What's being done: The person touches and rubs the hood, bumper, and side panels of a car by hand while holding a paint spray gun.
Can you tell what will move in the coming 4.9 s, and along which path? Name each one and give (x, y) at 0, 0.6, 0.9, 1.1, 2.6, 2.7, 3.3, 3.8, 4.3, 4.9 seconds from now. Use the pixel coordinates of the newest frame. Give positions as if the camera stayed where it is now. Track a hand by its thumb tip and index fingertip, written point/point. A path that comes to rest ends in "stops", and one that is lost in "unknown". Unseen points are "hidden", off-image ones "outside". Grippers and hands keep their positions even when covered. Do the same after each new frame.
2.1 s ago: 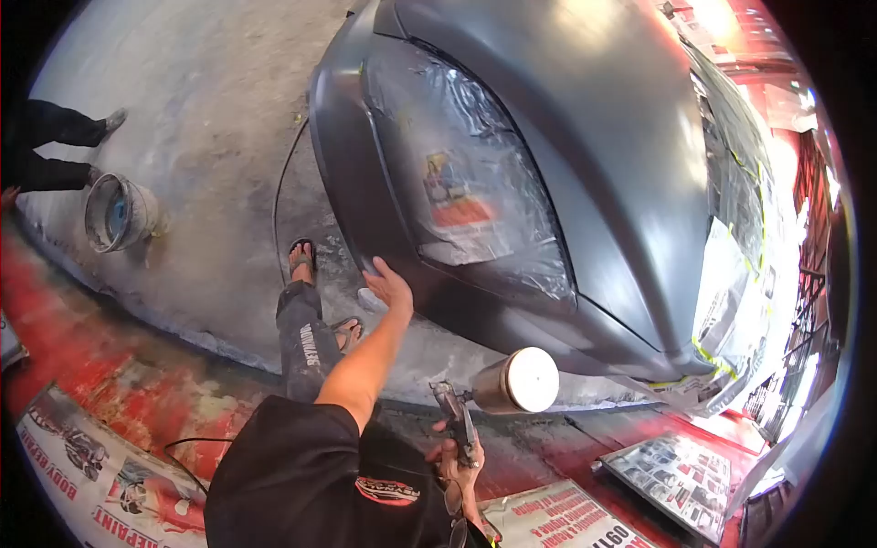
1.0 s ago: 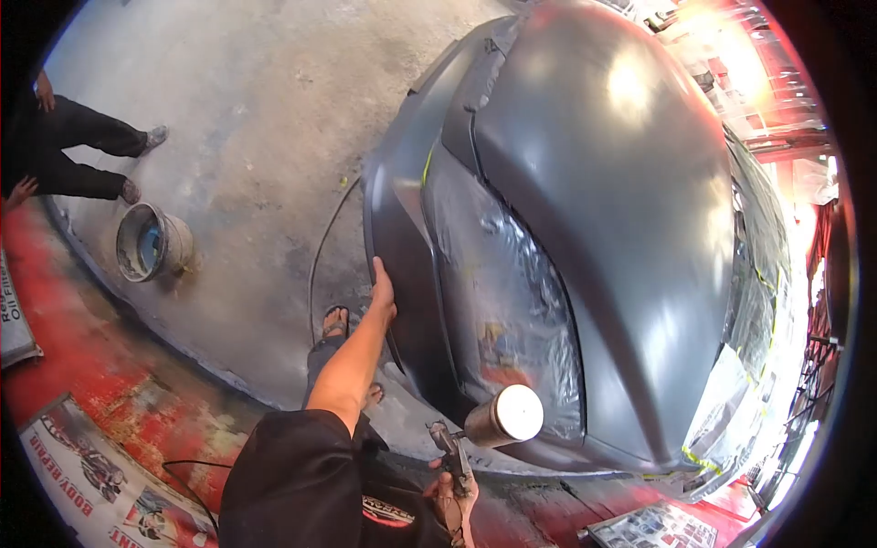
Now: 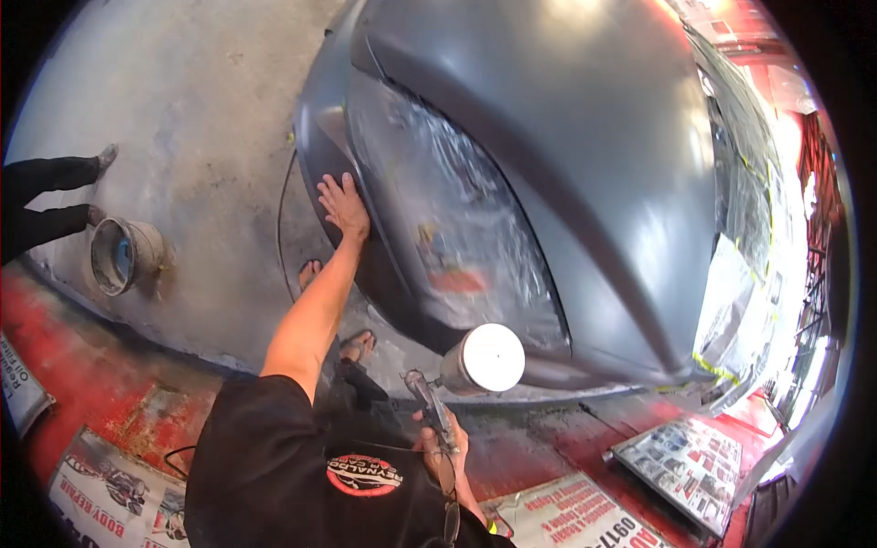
metal paint spray gun with cup: (456, 375) (497, 428) (476, 402) (441, 343) (298, 54) (301, 41) (309, 12) outside outside outside
left hand: (346, 175)/(324, 177) (430, 393)/(421, 356) (357, 378)/(344, 355) (338, 234)/(313, 238) (379, 1)/outside outside outside outside outside outside
right hand: (427, 426)/(425, 411) (460, 466)/(458, 454) (445, 446)/(440, 437) (413, 396)/(408, 384) (248, 44)/(272, 66) (254, 31)/(265, 51) (271, 0)/(274, 15) outside outside outside

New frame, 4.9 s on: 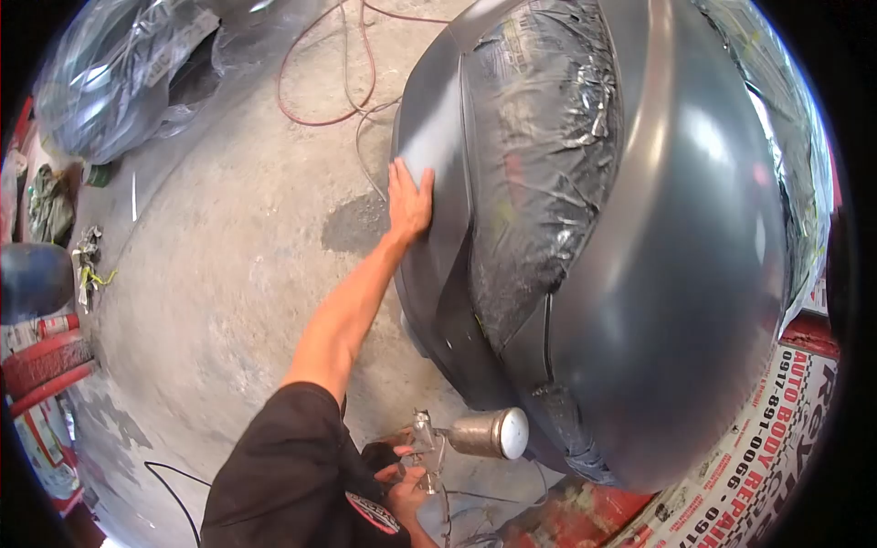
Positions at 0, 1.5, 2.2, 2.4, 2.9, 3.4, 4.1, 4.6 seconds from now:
metal paint spray gun with cup: (458, 437) (398, 255) (396, 185) (403, 194) (420, 349) (418, 448) (410, 472) (411, 463)
left hand: (428, 168)/(395, 156) (407, 89)/(412, 102) (419, 70)/(405, 77) (406, 129)/(400, 147) (465, 124)/(435, 105) (477, 250)/(439, 192) (431, 372)/(484, 371) (403, 298)/(460, 308)
right hand: (416, 462)/(382, 469) (324, 266)/(327, 269) (322, 178)/(326, 192) (328, 189)/(334, 205) (348, 349)/(367, 339) (362, 440)/(359, 426) (364, 462)/(365, 449) (365, 468)/(370, 451)

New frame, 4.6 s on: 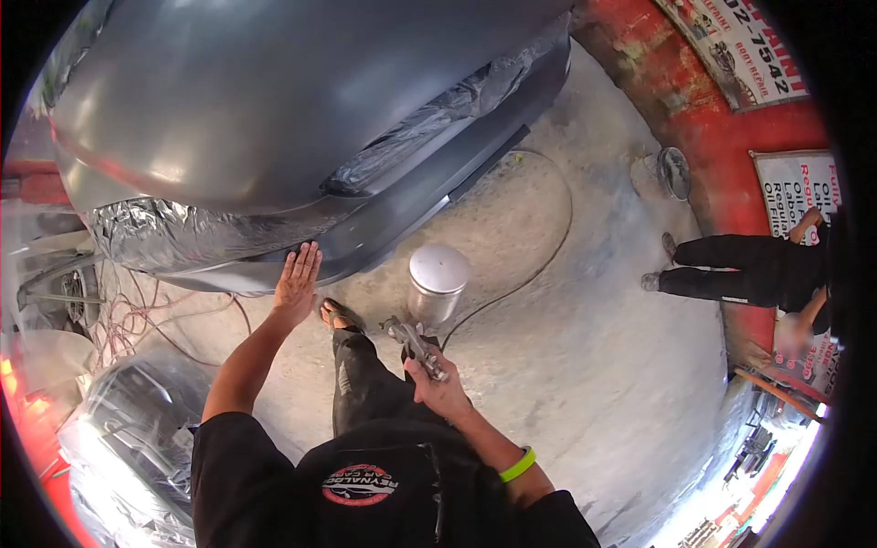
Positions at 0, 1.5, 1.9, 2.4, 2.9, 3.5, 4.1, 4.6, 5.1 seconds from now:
metal paint spray gun with cup: (426, 315) (429, 487) (390, 403) (411, 385) (401, 393) (391, 400) (404, 279) (342, 284) (331, 301)
left hand: (319, 296)/(318, 252) (269, 460)/(276, 447) (254, 410)/(255, 390) (330, 312)/(352, 278) (447, 202)/(474, 182) (337, 276)/(353, 242) (321, 298)/(347, 276) (310, 306)/(328, 288) (290, 280)/(315, 247)
right hand: (407, 363)/(409, 349) (400, 493)/(399, 487) (359, 425)/(356, 422) (375, 413)/(380, 397) (372, 410)/(365, 405) (354, 419)/(344, 409) (377, 296)/(359, 293) (310, 313)/(297, 315) (303, 334)/(288, 321)

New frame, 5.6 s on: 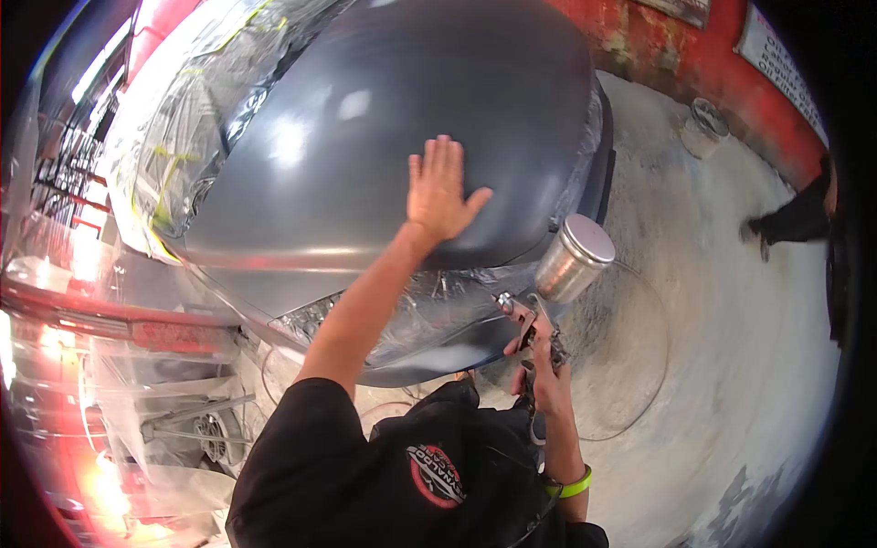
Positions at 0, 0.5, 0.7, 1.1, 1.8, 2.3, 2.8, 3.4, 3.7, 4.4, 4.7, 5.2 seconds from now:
metal paint spray gun with cup: (551, 289) (504, 298) (509, 298) (545, 269) (478, 317) (405, 282) (381, 268) (421, 311) (460, 337) (396, 330) (372, 334) (352, 332)
left hand: (485, 190)/(452, 142) (234, 290)/(224, 287) (293, 392)/(286, 388) (380, 436)/(395, 430) (462, 149)/(437, 101) (211, 213)/(191, 219) (339, 417)/(352, 413) (228, 215)/(206, 209) (372, 155)/(345, 118) (205, 234)/(188, 242) (236, 248)/(209, 267) (217, 254)/(194, 269)
right hand: (545, 335)/(515, 344) (488, 358)/(478, 347) (492, 352)/(481, 337) (547, 320)/(508, 313) (468, 361)/(466, 345) (392, 338)/(420, 313) (384, 332)/(383, 317) (405, 382)/(405, 352) (439, 395)/(437, 369) (389, 394)/(398, 364) (363, 398)/(379, 372) (351, 405)/(371, 378)

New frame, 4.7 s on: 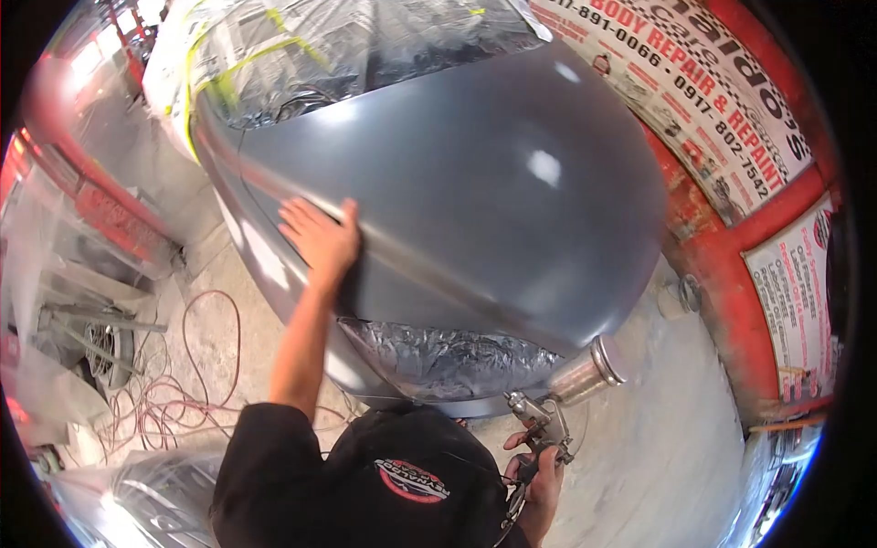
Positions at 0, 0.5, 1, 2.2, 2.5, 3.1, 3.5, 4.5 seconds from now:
metal paint spray gun with cup: (558, 395) (553, 391) (543, 412) (487, 533) (489, 481) (542, 462) (541, 457) (536, 435)
left hand: (350, 206)/(293, 200) (324, 197)/(269, 188) (450, 116)/(421, 79) (312, 386)/(328, 388) (295, 177)/(275, 140) (498, 97)/(472, 68) (638, 244)/(637, 211) (345, 167)/(334, 130)
right hand: (556, 445)/(529, 422) (559, 450)/(528, 426) (526, 457)/(509, 445) outside/(449, 535) (452, 523)/(451, 490) (518, 485)/(502, 470) (523, 476)/(500, 470) (508, 466)/(494, 447)

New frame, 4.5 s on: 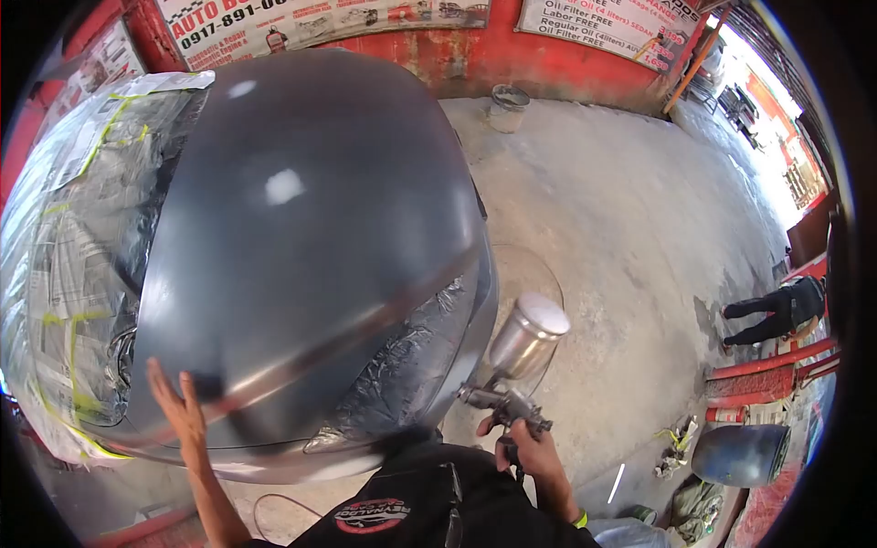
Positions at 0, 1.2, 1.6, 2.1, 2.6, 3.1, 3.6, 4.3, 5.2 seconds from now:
metal paint spray gun with cup: (507, 367) (552, 391) (548, 397) (511, 386) (535, 352) (549, 357) (566, 386) (555, 310) (601, 405)
left hand: (183, 376)/(152, 361) (214, 278)/(179, 275) (360, 522)/(339, 525) (386, 518)/(402, 501) (191, 228)/(157, 231) (404, 110)/(377, 95) (480, 300)/(467, 271) (347, 529)/(374, 516) (488, 225)/(472, 180)
right hand: (514, 414)/(492, 408) (556, 428)/(539, 415) (567, 430)/(543, 422) (526, 444)/(500, 419) (529, 402)/(513, 412) (531, 397)/(514, 407) (549, 435)/(525, 444) (561, 355)/(538, 350) (585, 446)/(567, 445)

